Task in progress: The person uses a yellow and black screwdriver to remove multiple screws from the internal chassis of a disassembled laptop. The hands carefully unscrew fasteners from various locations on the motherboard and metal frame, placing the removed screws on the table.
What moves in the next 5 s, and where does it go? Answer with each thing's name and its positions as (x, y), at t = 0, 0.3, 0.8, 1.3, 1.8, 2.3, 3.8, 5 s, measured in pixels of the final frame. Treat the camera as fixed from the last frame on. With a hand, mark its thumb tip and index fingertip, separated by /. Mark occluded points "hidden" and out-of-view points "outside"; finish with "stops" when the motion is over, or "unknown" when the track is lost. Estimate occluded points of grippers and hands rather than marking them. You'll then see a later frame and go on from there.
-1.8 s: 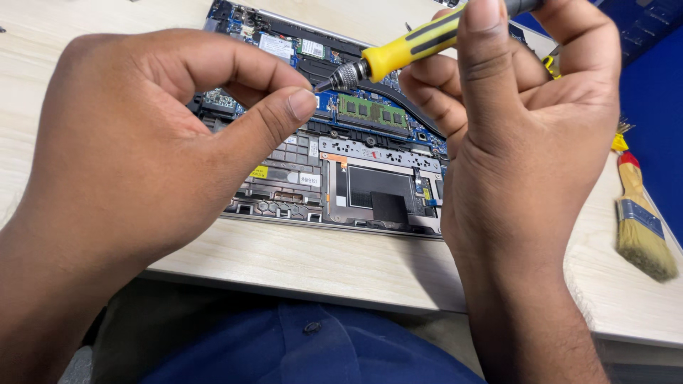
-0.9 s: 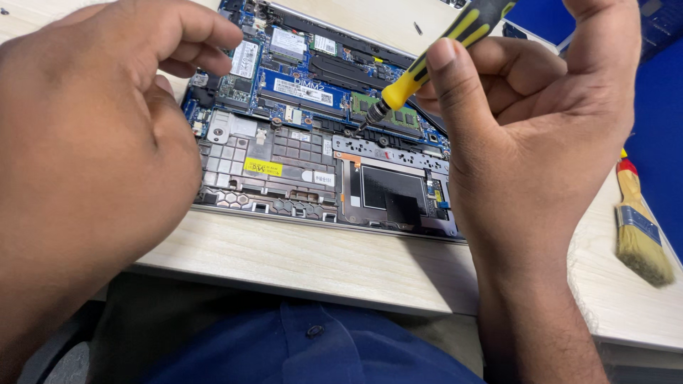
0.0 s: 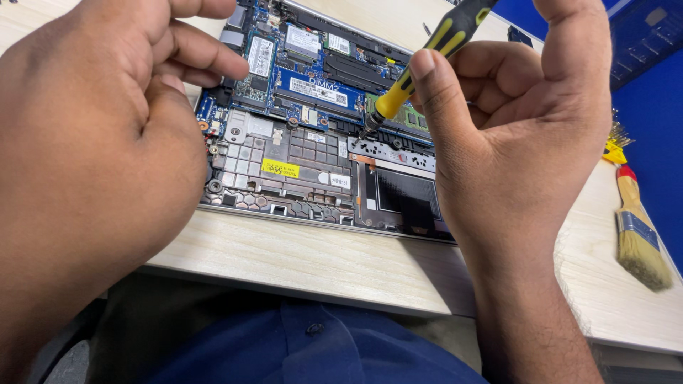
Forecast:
yellow and black screwdriver: (423, 70) (422, 63) (421, 59) (420, 57) (422, 56) (427, 68) (421, 60) (424, 56)
left hand: (161, 83)/(227, 9) (170, 74)/(228, 12) (176, 74)/(228, 14) (170, 76)/(228, 13) (178, 80)/(220, 23) (175, 78)/(219, 21) (182, 88)/(221, 28) (185, 95)/(223, 30)
right hand: (425, 56)/outside (417, 54)/outside (416, 64)/outside (418, 85)/(511, 8) (403, 82)/(510, 7) (438, 82)/(545, 11) (442, 53)/outside (416, 43)/outside

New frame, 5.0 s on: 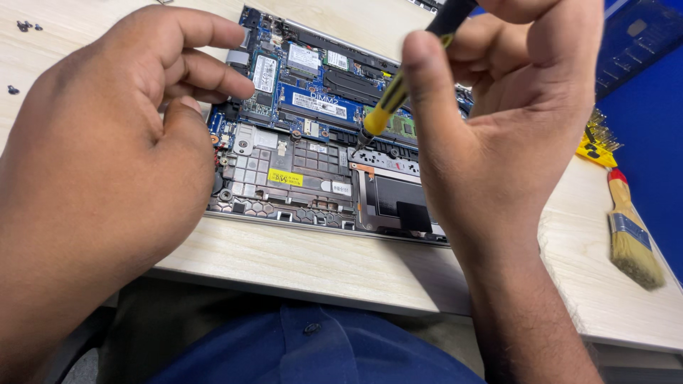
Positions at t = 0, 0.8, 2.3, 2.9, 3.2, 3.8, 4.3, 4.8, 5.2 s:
yellow and black screwdriver: (414, 66) (402, 65) (420, 84) (351, 97) (298, 84) (91, 112) (87, 126) (117, 65) (97, 73)
left hand: (189, 105)/(225, 45) (191, 100)/(225, 45) (231, 120)/(253, 59) (222, 134)/(236, 76) (191, 163)/(181, 48) (16, 161)/(9, 128) (12, 166)/(10, 136) (17, 167)/(16, 144) (33, 170)/(33, 163)
right hand: (406, 55)/(494, 15) (418, 59)/(466, 8) (409, 94)/(535, 0) (356, 108)/(460, 92) (311, 95)/(418, 84) (108, 152)/(207, 148) (109, 162)/(200, 152) (111, 94)/(115, 46) (93, 101)/(89, 46)

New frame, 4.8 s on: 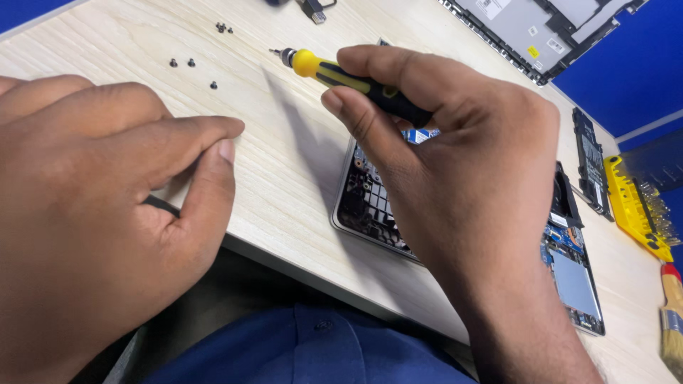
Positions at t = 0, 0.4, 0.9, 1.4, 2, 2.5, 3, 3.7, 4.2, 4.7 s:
yellow and black screwdriver: (347, 82) (314, 81) (324, 83) (475, 145) (653, 236) (647, 252) outside outside outside outside
tiny dark screw: (231, 30) (231, 30) (253, 39) hidden hidden (509, 183) (559, 204) (578, 218) (579, 213) (569, 215)
left hand: (222, 142)/(228, 124) (232, 148)/(230, 141) (238, 147)/(239, 138) (336, 91)/(334, 84) (560, 192)/(550, 174) (565, 204)/(550, 197) (629, 231)/(592, 225) (654, 243)/(608, 246) (648, 235)/(612, 253) (637, 238)/(598, 256)
right hand: (333, 103)/(350, 66) (303, 103)/(315, 59) (316, 104)/(330, 59) (498, 169)/(509, 137) outside outside outside outside outside outside

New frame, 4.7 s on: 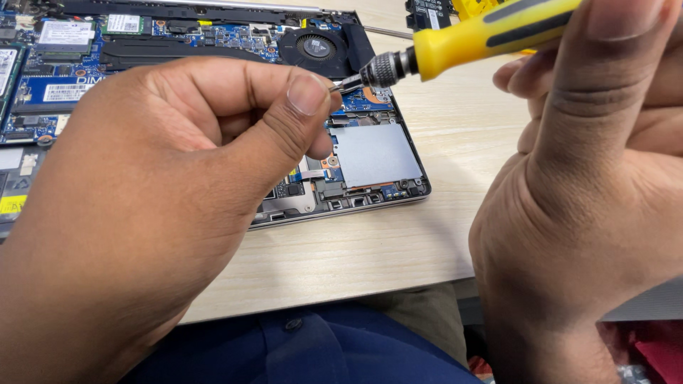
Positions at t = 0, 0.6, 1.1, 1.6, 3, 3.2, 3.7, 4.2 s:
yellow and black screwdriver: (518, 23) (504, 26) (549, 22) (521, 95) (507, 90) (504, 89) (508, 85) (499, 82)
tiny dark screw: (330, 90) (333, 102) (370, 100) (427, 181) (417, 180) (415, 181) (416, 183) (418, 186)
left hand: (320, 93)/(332, 137) (322, 111)/(322, 142) (323, 120)/(326, 125) (359, 236)/(349, 180) (357, 247)/(348, 191) (356, 248)/(347, 192) (353, 248)/(346, 193) (341, 242)/(342, 189)
right hand: (541, 102)/(569, 73) (526, 107)/(546, 86) (529, 101)/(541, 89) (538, 97)/(545, 94) (521, 84)/(536, 88) (519, 84)/(534, 88) (517, 120)/(579, 68) (493, 105)/(611, 35)

